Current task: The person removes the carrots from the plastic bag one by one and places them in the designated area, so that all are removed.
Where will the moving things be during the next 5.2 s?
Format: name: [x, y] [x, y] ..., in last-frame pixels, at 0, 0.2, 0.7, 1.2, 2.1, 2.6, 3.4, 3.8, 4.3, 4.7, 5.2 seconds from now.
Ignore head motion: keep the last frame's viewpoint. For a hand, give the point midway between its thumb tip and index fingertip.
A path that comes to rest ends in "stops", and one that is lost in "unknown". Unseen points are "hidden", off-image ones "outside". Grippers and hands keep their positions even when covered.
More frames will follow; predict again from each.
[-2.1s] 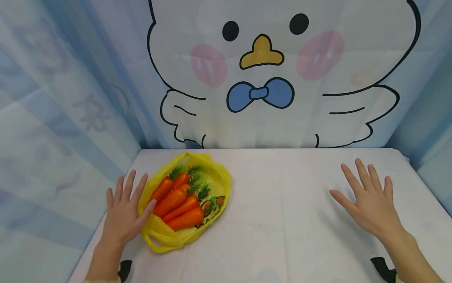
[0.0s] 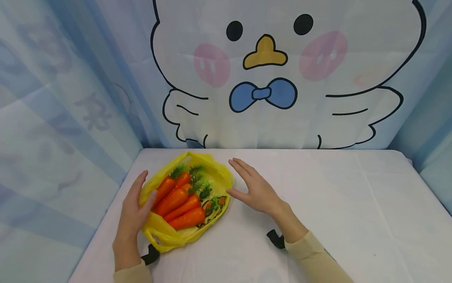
orange carrot with green top: [188, 219] [188, 219] [188, 219] [188, 219] [186, 221] [187, 222] [188, 215] [194, 202] [211, 184] [226, 175] [242, 167]
right hand: [230, 175] [220, 178] [197, 189] [186, 205] [190, 219] [194, 219] [197, 212] [204, 200] [222, 184] [236, 176] [252, 168]

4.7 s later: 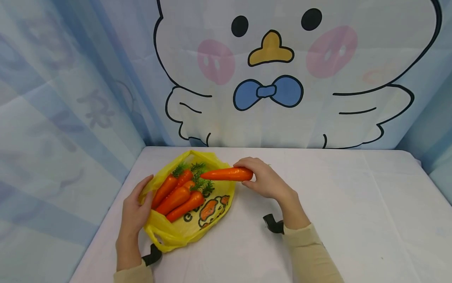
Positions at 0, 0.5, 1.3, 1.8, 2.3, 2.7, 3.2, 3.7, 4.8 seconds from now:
orange carrot with green top: [230, 175] [246, 167] [264, 168] [269, 166] stops
right hand: [239, 175] [255, 167] [273, 169] [278, 167] [279, 166] [280, 165] [280, 163] [273, 160] [232, 166]

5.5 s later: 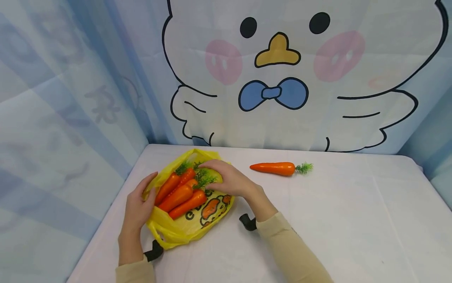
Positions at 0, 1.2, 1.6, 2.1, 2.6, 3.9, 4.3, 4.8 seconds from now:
orange carrot with green top: [177, 199] [176, 200] [175, 202] [178, 199] [181, 196] [240, 176] [259, 174] [275, 175]
right hand: [204, 177] [181, 197] [182, 199] [186, 195] [191, 190] [249, 176] [268, 175] [283, 176]

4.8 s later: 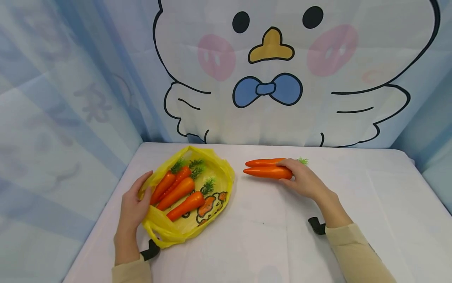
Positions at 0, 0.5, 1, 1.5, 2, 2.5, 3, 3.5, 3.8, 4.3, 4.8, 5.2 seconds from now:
right hand: [278, 173] [277, 171] [279, 173] [282, 173] [283, 171] [274, 168] [255, 167] [231, 171] [216, 176] [198, 185] [189, 192] [189, 199]

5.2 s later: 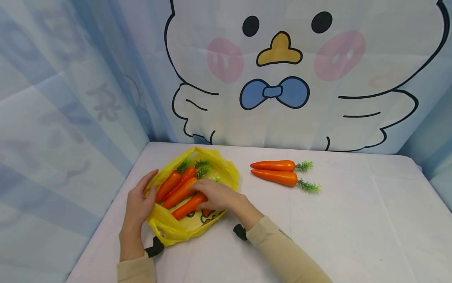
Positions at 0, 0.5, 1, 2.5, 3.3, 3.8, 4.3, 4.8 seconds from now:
orange carrot with green top: [191, 206] [190, 207] [189, 207] [209, 185] [253, 178] [268, 182] [272, 185] [274, 186]
right hand: [194, 199] [195, 202] [195, 203] [220, 184] [260, 179] [276, 183] [281, 185] [280, 186]

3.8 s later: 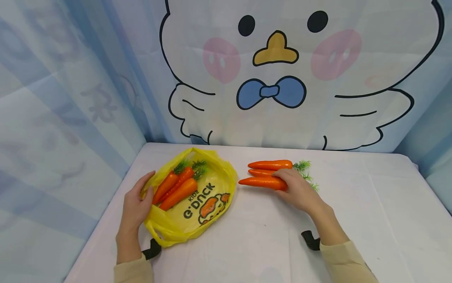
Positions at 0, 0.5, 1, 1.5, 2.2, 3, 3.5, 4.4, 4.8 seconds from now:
right hand: [274, 183] [278, 185] [278, 186] [280, 188] [278, 185] [261, 180] [249, 177] [221, 178] [213, 177]

